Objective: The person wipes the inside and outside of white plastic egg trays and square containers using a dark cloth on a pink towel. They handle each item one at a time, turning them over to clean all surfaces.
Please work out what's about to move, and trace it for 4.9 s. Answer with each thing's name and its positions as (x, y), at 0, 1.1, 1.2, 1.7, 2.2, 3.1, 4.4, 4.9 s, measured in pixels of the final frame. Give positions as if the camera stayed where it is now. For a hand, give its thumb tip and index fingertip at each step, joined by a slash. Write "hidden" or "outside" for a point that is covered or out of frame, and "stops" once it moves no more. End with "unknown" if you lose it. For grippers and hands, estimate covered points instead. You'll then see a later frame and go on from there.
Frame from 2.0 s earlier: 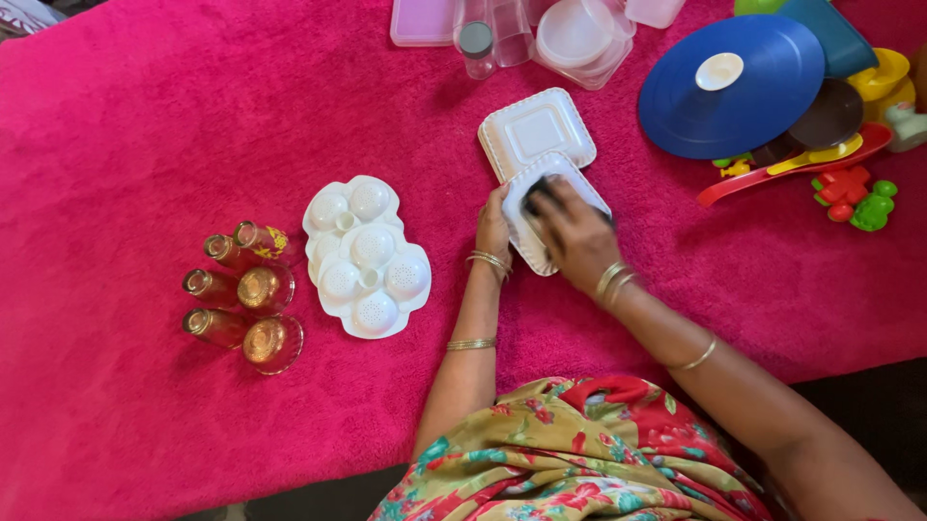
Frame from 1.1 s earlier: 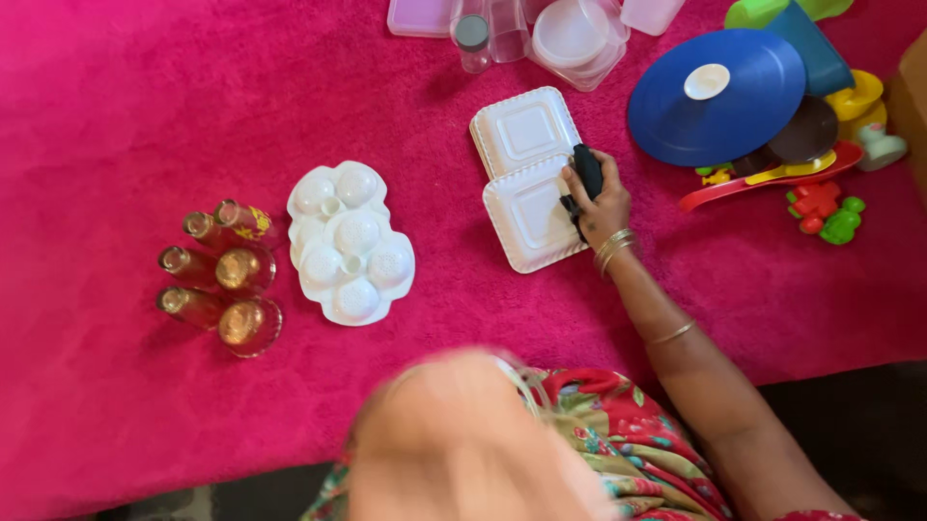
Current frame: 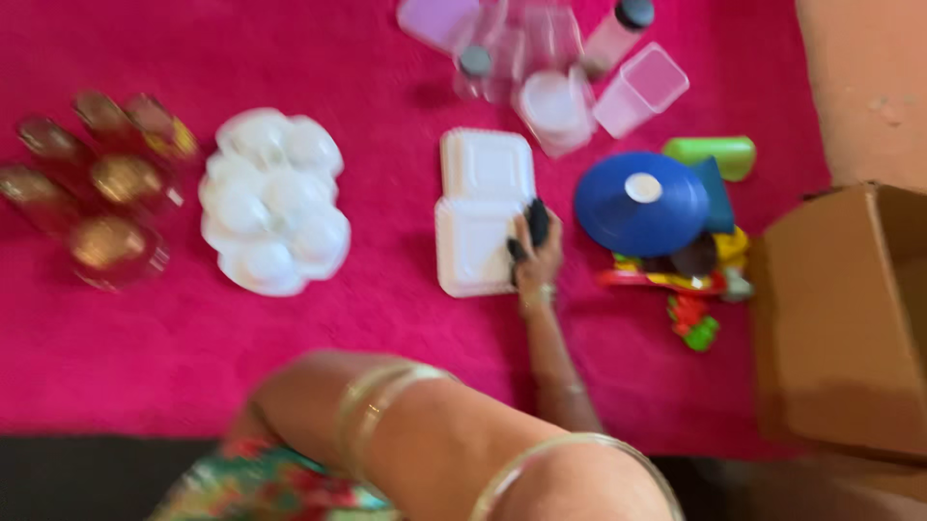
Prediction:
white square plate with floral print: (484, 246) (541, 246) (543, 241) (549, 235) (550, 238) (543, 233) (537, 228) (533, 225)
dark cloth: (532, 230) (584, 227) (588, 225) (554, 227) (574, 219) (573, 216) (581, 239) (545, 225)
left hand: (591, 374)/(587, 326) (537, 172)/(519, 158) (539, 183)/(501, 164) (501, 189)/(522, 203) (509, 196)/(523, 223) (518, 186)/(533, 202) (517, 195)/(533, 193) (507, 188)/(513, 202)
right hand: (520, 213)/(541, 202) (576, 214)/(587, 208) (585, 207)/(590, 204) (519, 228)/(519, 210) (556, 204)/(555, 194) (550, 205)/(557, 183) (563, 236)/(569, 235) (527, 230)/(536, 203)

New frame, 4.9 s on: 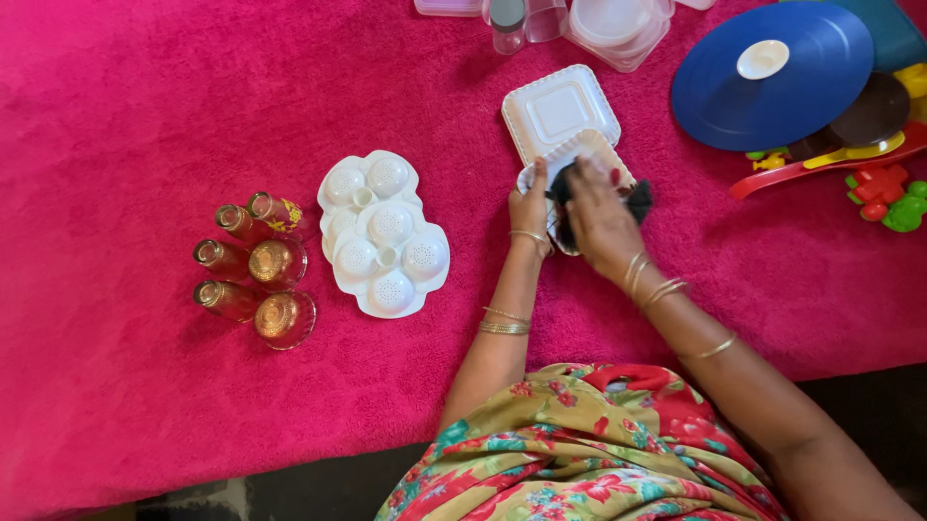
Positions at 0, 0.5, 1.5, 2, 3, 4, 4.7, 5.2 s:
white square plate with floral print: (582, 191) (586, 193) (592, 194) (602, 201) stops
dark cloth: (591, 194) (600, 203) (604, 225) (593, 189) (581, 197) (581, 265) (593, 246) (587, 255)
right hand: (571, 206)/(574, 172) (581, 207)/(579, 191) (606, 221)/(623, 197) (597, 182)/(590, 156) (572, 215)/(574, 183) (588, 285)/(602, 268) (596, 280)/(609, 243) (590, 292)/(599, 255)

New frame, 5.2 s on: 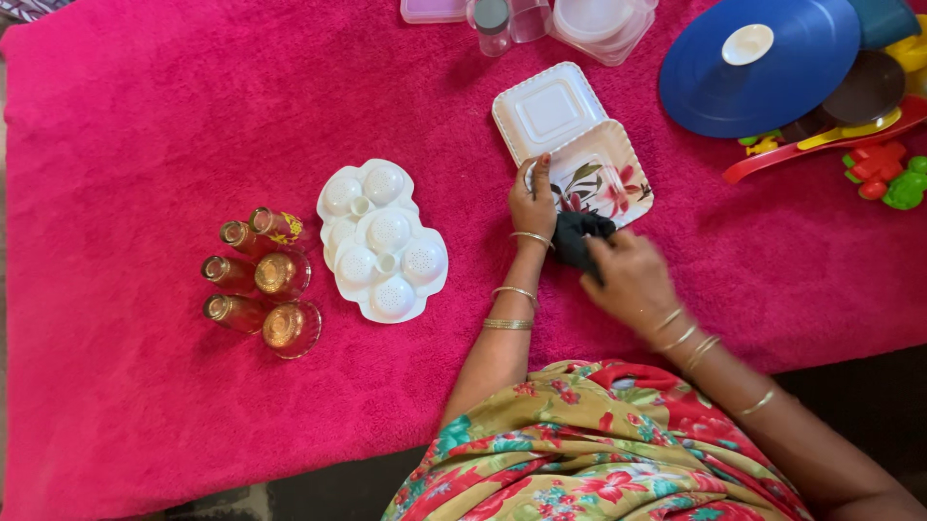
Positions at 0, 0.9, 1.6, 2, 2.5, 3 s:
white square plate with floral print: (595, 179) (587, 198) (594, 185) (592, 192) (591, 182) (589, 184)
dark cloth: (581, 240) (586, 140) (576, 224) (561, 173) (615, 192) (578, 155)
left hand: (543, 158)/(545, 162) (538, 162)/(547, 161) (537, 161)/(546, 159) (516, 163)/(549, 163) (532, 159)/(546, 166) (517, 164)/(534, 159)
right hand: (587, 278)/(593, 240) (605, 176)/(601, 121) (589, 251)/(609, 246) (555, 223)/(544, 187) (593, 230)/(598, 204) (565, 201)/(557, 163)

